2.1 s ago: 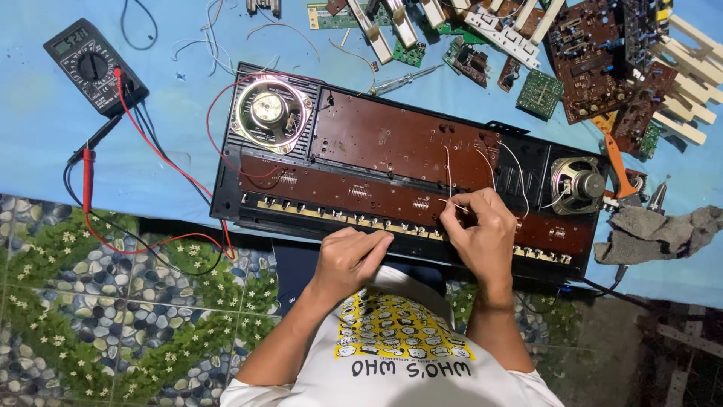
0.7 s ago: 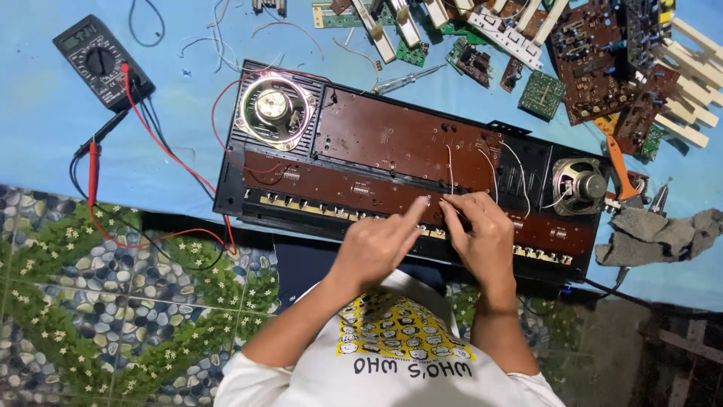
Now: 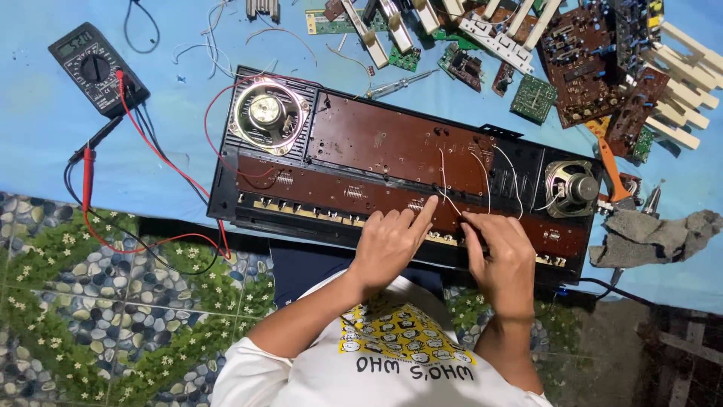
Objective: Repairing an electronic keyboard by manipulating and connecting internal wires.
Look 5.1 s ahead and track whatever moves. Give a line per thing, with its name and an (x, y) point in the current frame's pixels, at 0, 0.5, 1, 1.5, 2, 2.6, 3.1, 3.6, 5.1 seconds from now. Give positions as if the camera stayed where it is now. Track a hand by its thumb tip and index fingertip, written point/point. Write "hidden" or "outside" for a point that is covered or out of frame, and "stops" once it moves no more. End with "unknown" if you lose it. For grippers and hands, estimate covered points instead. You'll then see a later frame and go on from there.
short white wire: (451, 202) (445, 201) (448, 207) (465, 212) (463, 203) (459, 195) (470, 182) (472, 176) (480, 179)
left hand: (428, 221)/(436, 200) (431, 220)/(432, 197) (426, 220)/(424, 196) (418, 223)/(422, 203) (418, 224)/(424, 218) (408, 219)/(415, 213) (412, 217)/(414, 203) (412, 219)/(415, 204) (412, 218)/(420, 207)
right hand: (464, 224)/(462, 216) (465, 214)/(457, 211) (462, 214)/(458, 212) (474, 202)/(475, 194) (467, 208)/(467, 200) (443, 218)/(441, 215) (450, 201)/(451, 199) (446, 197)/(447, 194) (439, 192)/(447, 195)

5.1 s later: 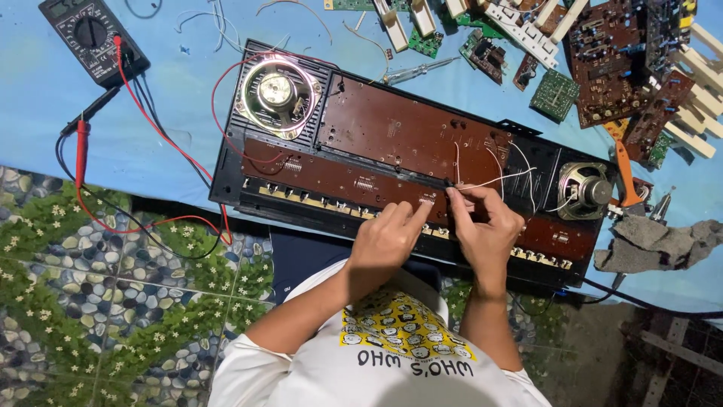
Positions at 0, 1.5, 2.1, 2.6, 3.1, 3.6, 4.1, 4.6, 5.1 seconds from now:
short white wire: (495, 180) (447, 141) (441, 139) (430, 143) (429, 145) (425, 140) (428, 143) (424, 142) (423, 139)
left hand: (420, 216)/(430, 204) (452, 224)/(444, 193) (453, 223)/(443, 193) (453, 218)/(441, 190) (457, 220)/(442, 189) stops
right hand: (450, 190)/(458, 194) (454, 143)/(457, 135) (459, 139)/(461, 131) (457, 137)/(456, 134) (459, 140)/(460, 135) (456, 138)/(459, 134) (457, 142)/(462, 142) stops

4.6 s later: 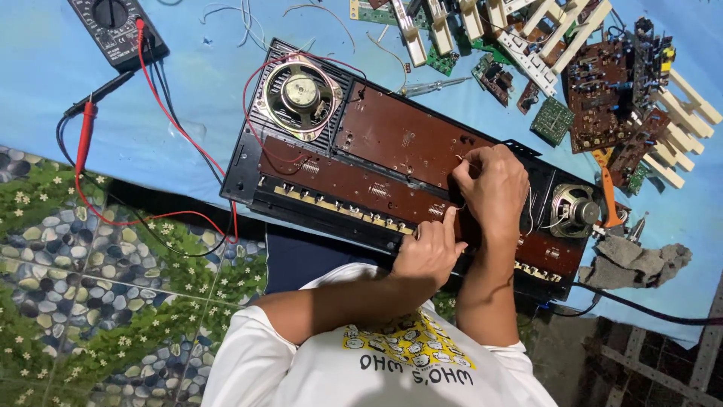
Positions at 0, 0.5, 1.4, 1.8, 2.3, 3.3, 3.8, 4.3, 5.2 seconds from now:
short white wire: (462, 161) (461, 158) hidden hidden (473, 181) stops
left hand: (463, 238)/(452, 204) (463, 239)/(454, 205) (463, 240)/(453, 207) (459, 244)/(452, 208) (429, 285)/(429, 261) (322, 257)/(312, 255) stops
right hand: (466, 166)/(470, 167) (465, 164)/(469, 164) (463, 156)/(464, 156) (459, 158)/(463, 158) (527, 139)/(514, 133) (437, 209)/(463, 174) (395, 221)/(437, 177) (444, 223)/(479, 185) (460, 213)/(459, 214)

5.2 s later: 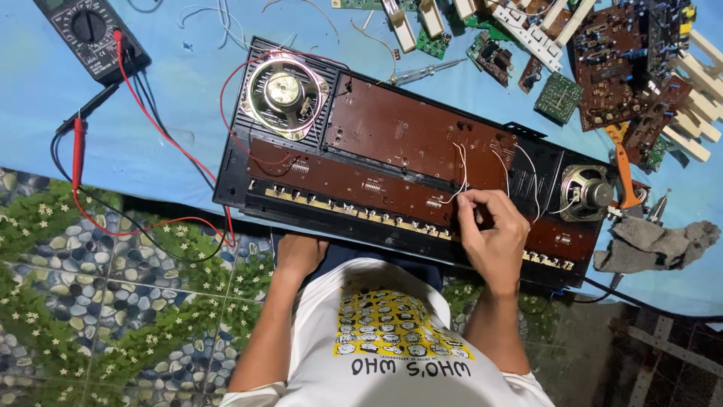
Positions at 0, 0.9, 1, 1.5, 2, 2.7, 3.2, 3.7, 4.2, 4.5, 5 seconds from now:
short yellow wire: (377, 41) (377, 41) (377, 41) (377, 41) (377, 41) (377, 41) (377, 41) (377, 41) (368, 33) (371, 40) (420, 56)
left hand: (325, 242)/(314, 244) (322, 244)/(312, 244) (321, 244)/(311, 244) (320, 246)/(311, 243) (319, 245)/(311, 242) (319, 244)/(311, 238) (319, 242)/(312, 234) (319, 239)/(312, 229) (318, 234)/(310, 223) (318, 234)/(311, 222) (341, 256)/(338, 260)
right hand: (461, 198)/(460, 200) (450, 201)/(449, 200) (458, 200)/(456, 198) (458, 200)/(458, 203) (456, 198)/(458, 205) (452, 200)/(453, 205) (463, 192)/(472, 178) (445, 112)/(458, 83) (384, 55)/(395, 43) (388, 49)/(392, 50) (434, 40)/(435, 37)

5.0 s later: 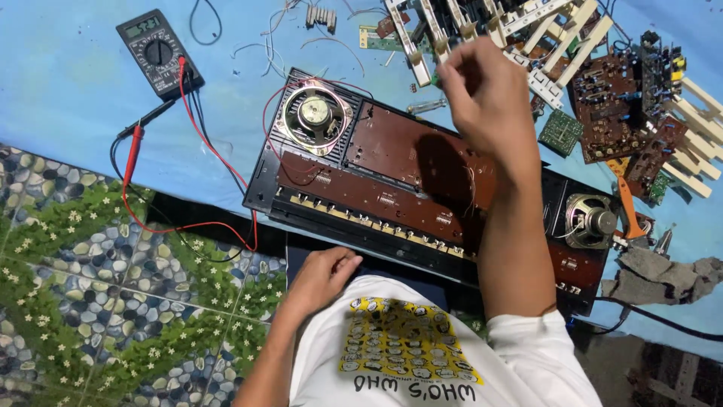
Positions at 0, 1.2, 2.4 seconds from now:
short yellow wire: (434, 81) (448, 237) (477, 248)
left hand: (355, 262)/(352, 267) (414, 253)/(416, 261) (406, 248)/(405, 247)
right hand: (446, 71)/(446, 69) (448, 246)/(444, 239) (469, 233)/(471, 225)

